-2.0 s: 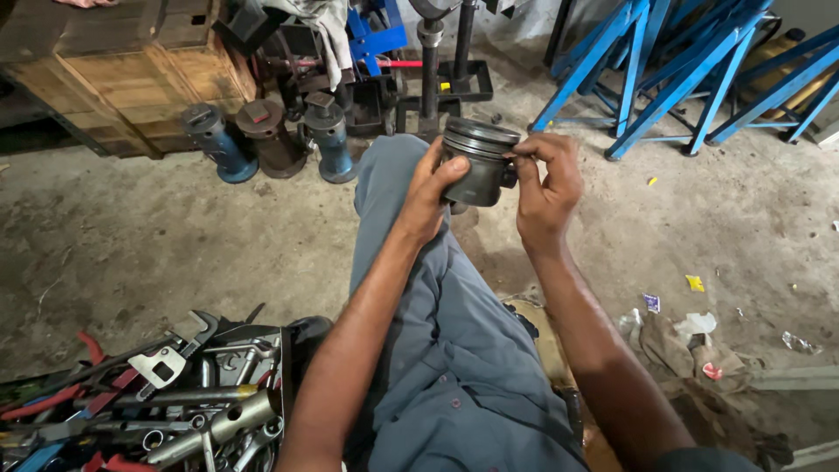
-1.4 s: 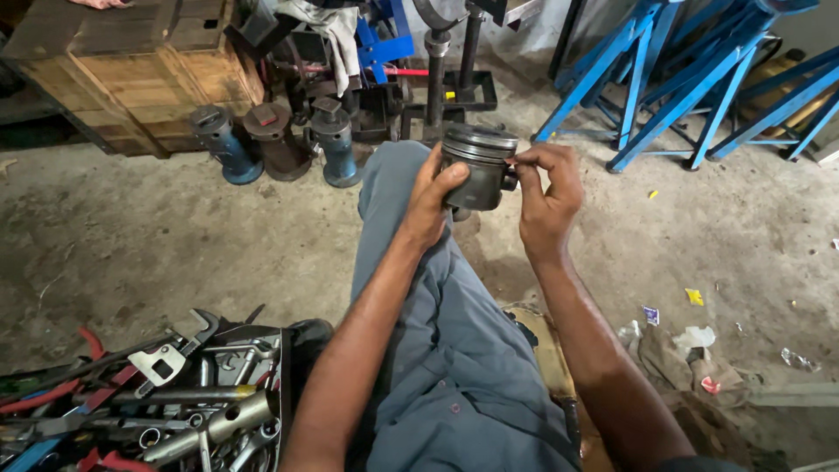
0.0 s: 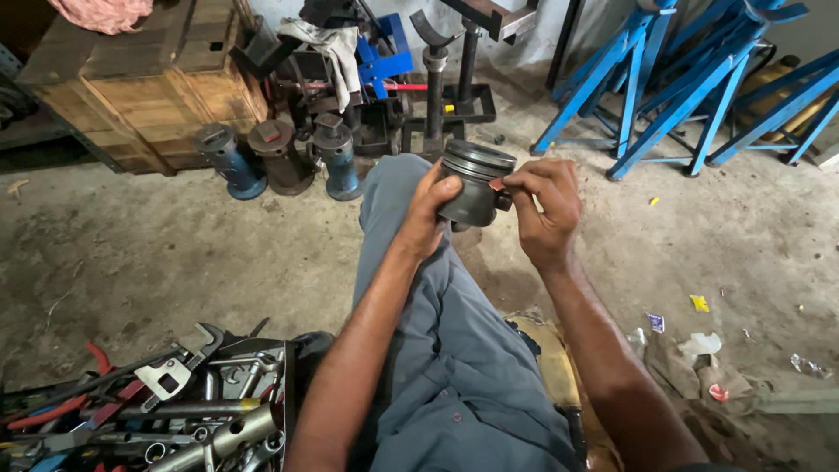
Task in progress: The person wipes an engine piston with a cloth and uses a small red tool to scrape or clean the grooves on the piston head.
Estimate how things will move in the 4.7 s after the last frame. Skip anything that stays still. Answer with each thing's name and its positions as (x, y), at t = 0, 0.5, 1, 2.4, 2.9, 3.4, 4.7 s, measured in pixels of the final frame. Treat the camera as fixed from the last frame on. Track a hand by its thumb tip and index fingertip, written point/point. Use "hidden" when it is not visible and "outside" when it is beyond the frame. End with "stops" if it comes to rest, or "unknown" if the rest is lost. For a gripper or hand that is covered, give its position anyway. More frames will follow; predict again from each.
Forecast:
small red scraping strip: (497, 185) (505, 179) (503, 173) (498, 152) (492, 150) hidden hidden
left hand: (452, 180)/(471, 156) (445, 174)/(470, 164) (434, 171)/(467, 177) (430, 171)/(464, 170) (435, 168)/(472, 169) (457, 174)/(474, 167) (456, 172)/(465, 158)
right hand: (514, 183)/(512, 179) (516, 177)/(516, 175) (513, 172)/(514, 170) (507, 159)/(508, 146) (500, 157)/(500, 148) (481, 156)/(486, 150) (466, 155)/(473, 149)

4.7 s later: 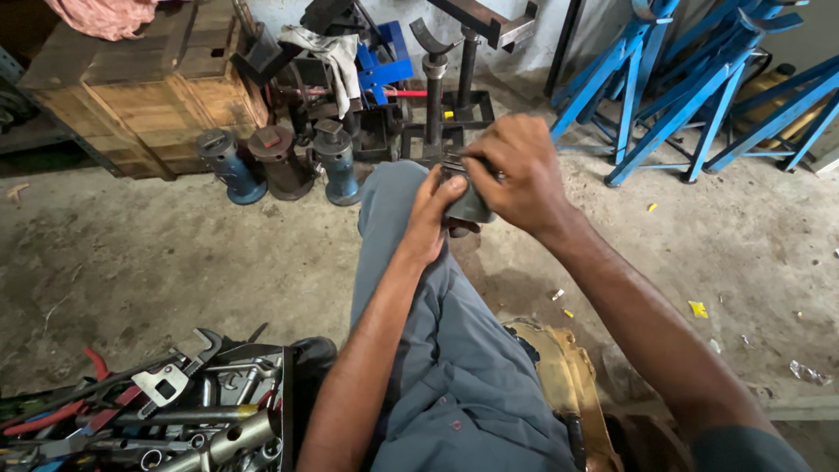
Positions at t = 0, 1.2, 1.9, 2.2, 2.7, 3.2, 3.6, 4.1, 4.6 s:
small red scraping strip: hidden hidden hidden (491, 183) (482, 175) (489, 161) hidden hidden hidden
left hand: (458, 179)/(467, 165) (484, 196)/(459, 161) (494, 210)/(457, 156) (488, 202)/(453, 157) (465, 195)/(450, 158) (453, 192)/(444, 158) (466, 192)/(447, 158) (458, 190)/(442, 157) (465, 190)/(451, 160)
right hand: (469, 162)/(476, 155) (465, 172)/(479, 168) (464, 183)/(478, 180) (491, 187)/(495, 180) (493, 180)/(496, 171) (490, 171)/(494, 163) (475, 175)/(479, 168) (485, 174)/(488, 167) (471, 176)/(473, 168)

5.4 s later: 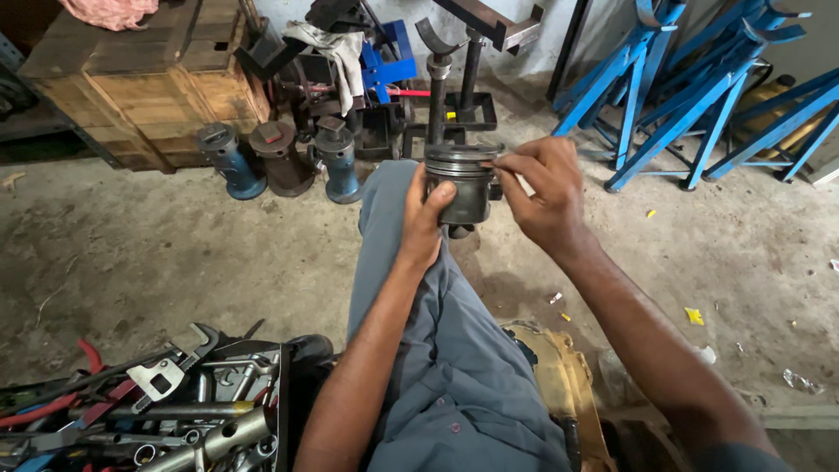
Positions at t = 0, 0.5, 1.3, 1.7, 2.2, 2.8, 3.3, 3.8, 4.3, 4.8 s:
metal engine piston: (460, 184) (452, 182) (450, 185) (464, 208) (467, 204) (461, 219) (464, 225) (461, 225) (468, 232) (469, 232)
small red scraping strip: (488, 165) (494, 162) (485, 157) (517, 177) (554, 201) (551, 208) (519, 211) (521, 197) (514, 198) (503, 199)
left hand: (448, 186)/(449, 159) (429, 181)/(444, 155) (423, 181)/(444, 168) (462, 202)/(454, 168) (422, 196)/(457, 185) (410, 219)/(461, 203) (409, 223)/(465, 205) (405, 223)/(478, 203) (412, 223)/(484, 208) (423, 228)/(459, 223)
right hand: (495, 171)/(496, 163) (498, 168)/(500, 162) (491, 162)/(490, 153) (468, 188)/(468, 174) (565, 181)/(568, 169) (561, 203)/(567, 184) (525, 225)/(518, 197) (524, 215)/(525, 183) (524, 204)/(528, 196) (523, 204)/(518, 194)

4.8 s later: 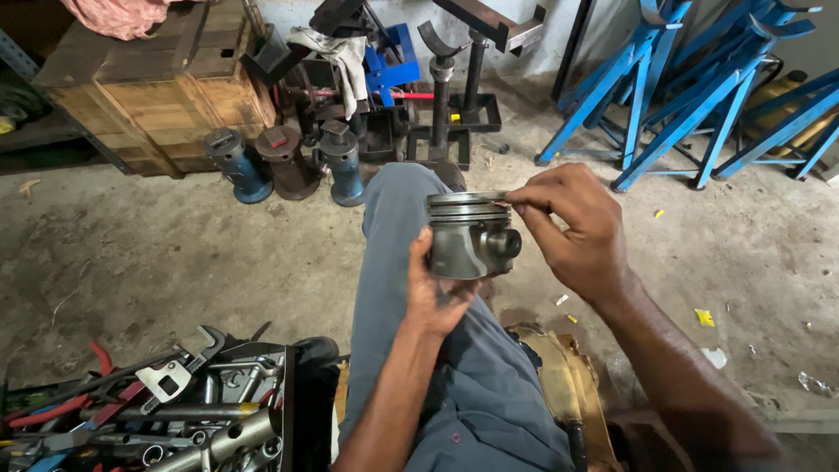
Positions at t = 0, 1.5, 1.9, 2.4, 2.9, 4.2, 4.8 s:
metal engine piston: (469, 235) (467, 226) (465, 220) (467, 210) (468, 210) (476, 223) (472, 229)
left hand: (423, 231)/(460, 226) (452, 224)/(459, 193) (466, 226)/(456, 184) (494, 218)/(449, 169) (497, 217)/(444, 167) (460, 222)/(466, 188) (442, 223)/(464, 206)

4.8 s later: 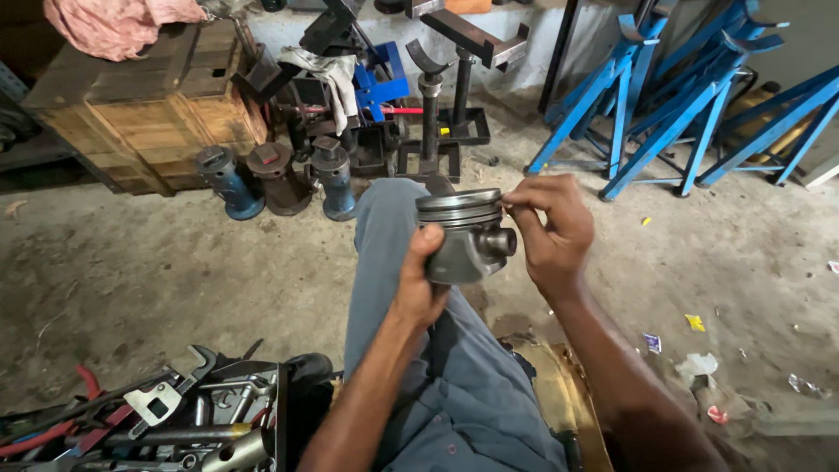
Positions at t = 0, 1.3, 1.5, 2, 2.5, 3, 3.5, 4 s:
metal engine piston: (463, 236) (468, 236) (464, 234) (456, 231) (452, 227) (451, 219) (471, 224) (464, 214)
small red scraping strip: (503, 202) (502, 205) (494, 203) (477, 207) (460, 219) (477, 214) (487, 214) (532, 197)
left hand: (433, 231)/(454, 214) (423, 212)/(456, 210) (445, 221)/(459, 212) (438, 225)/(447, 209) (458, 226)/(447, 200) (469, 227)/(441, 191) (465, 222)/(460, 189) (414, 210)/(468, 202)
right hand: (515, 202)/(513, 199) (511, 208)/(508, 201) (504, 205)/(498, 196) (497, 210)/(488, 201) (482, 225)/(475, 217) (496, 212)/(491, 208) (502, 209)/(502, 206) (541, 183)/(539, 174)

